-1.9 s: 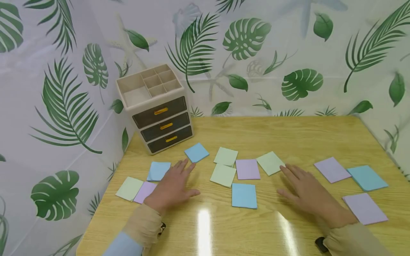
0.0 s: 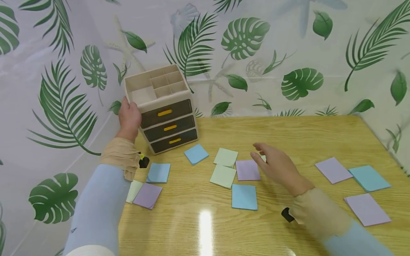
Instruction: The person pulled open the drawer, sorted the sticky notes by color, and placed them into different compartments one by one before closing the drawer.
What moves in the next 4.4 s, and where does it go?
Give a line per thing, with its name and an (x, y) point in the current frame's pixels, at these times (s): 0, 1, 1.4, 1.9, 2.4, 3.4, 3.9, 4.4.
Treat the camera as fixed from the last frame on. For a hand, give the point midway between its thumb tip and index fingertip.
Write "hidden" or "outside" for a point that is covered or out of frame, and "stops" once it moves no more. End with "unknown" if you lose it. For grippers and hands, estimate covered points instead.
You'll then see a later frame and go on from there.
beige desktop drawer organizer: (161, 110) (194, 107) (202, 105) (205, 103) stops
translucent gray drawer with yellow handle: (165, 113) (194, 113) (201, 111) (205, 108) (206, 106) stops
left hand: (143, 101) (173, 94) (179, 91) (184, 88) (185, 87) (186, 87) (197, 105) (211, 108)
right hand: (254, 148) (241, 120) (236, 95) (238, 86) (238, 89) (238, 85) (238, 88) (238, 89)

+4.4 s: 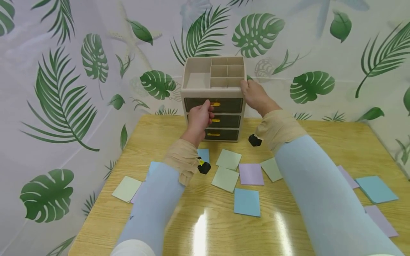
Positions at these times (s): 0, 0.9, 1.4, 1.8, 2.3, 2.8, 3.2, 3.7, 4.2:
translucent gray drawer with yellow handle: (215, 105) (214, 106) (214, 109) (213, 111) (213, 116) (213, 119) (212, 123) stops
left hand: (217, 107) (220, 109) (219, 112) (218, 116) (218, 122) (218, 128) (217, 133) (217, 134) (216, 144)

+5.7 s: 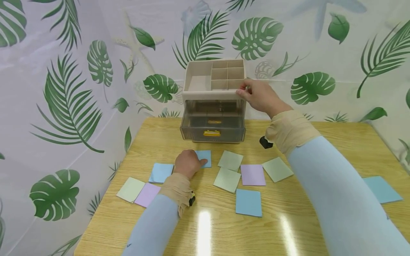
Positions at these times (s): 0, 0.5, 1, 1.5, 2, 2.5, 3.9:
blue sticky note pad: (203, 158) (203, 158) (203, 160) (202, 161) (197, 165) (204, 164) (217, 111)
left hand: (208, 160) (206, 157) (206, 157) (201, 153) (198, 156) (205, 154) (213, 106)

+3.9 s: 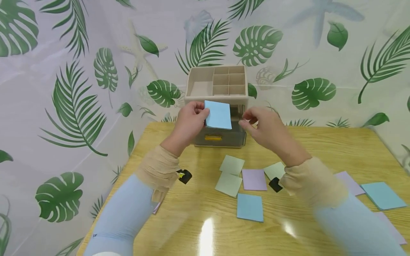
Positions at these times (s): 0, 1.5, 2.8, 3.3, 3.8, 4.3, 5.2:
blue sticky note pad: (218, 115) (230, 126) (231, 131) stops
left hand: (215, 110) (227, 121) (223, 126) (224, 119) (188, 111) (170, 153) (181, 172)
right hand: (245, 122) (247, 136) (247, 136) (246, 136) (245, 138) (246, 141) (245, 143)

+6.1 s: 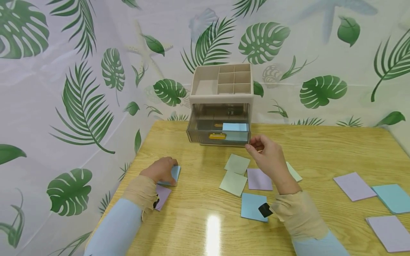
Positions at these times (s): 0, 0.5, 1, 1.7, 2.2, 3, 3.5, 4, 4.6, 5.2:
blue sticky note pad: (172, 175) (172, 175) (171, 174) (172, 173) (181, 172) (196, 168) (200, 166) (205, 154) (204, 124) (208, 116)
left hand: (187, 170) (186, 170) (185, 169) (185, 164) (189, 164) (203, 161) (207, 155) (209, 139) (205, 112) (210, 105)

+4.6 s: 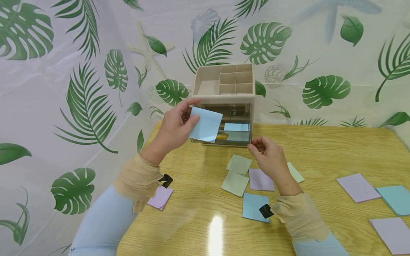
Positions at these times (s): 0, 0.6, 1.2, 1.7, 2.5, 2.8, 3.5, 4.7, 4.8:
blue sticky note pad: (206, 124) (209, 116) (211, 114) (213, 121) (211, 124) (211, 126) (211, 128) stops
left hand: (207, 112) (211, 105) (214, 105) (216, 113) (216, 120) (216, 123) (214, 125) (214, 119) (214, 119)

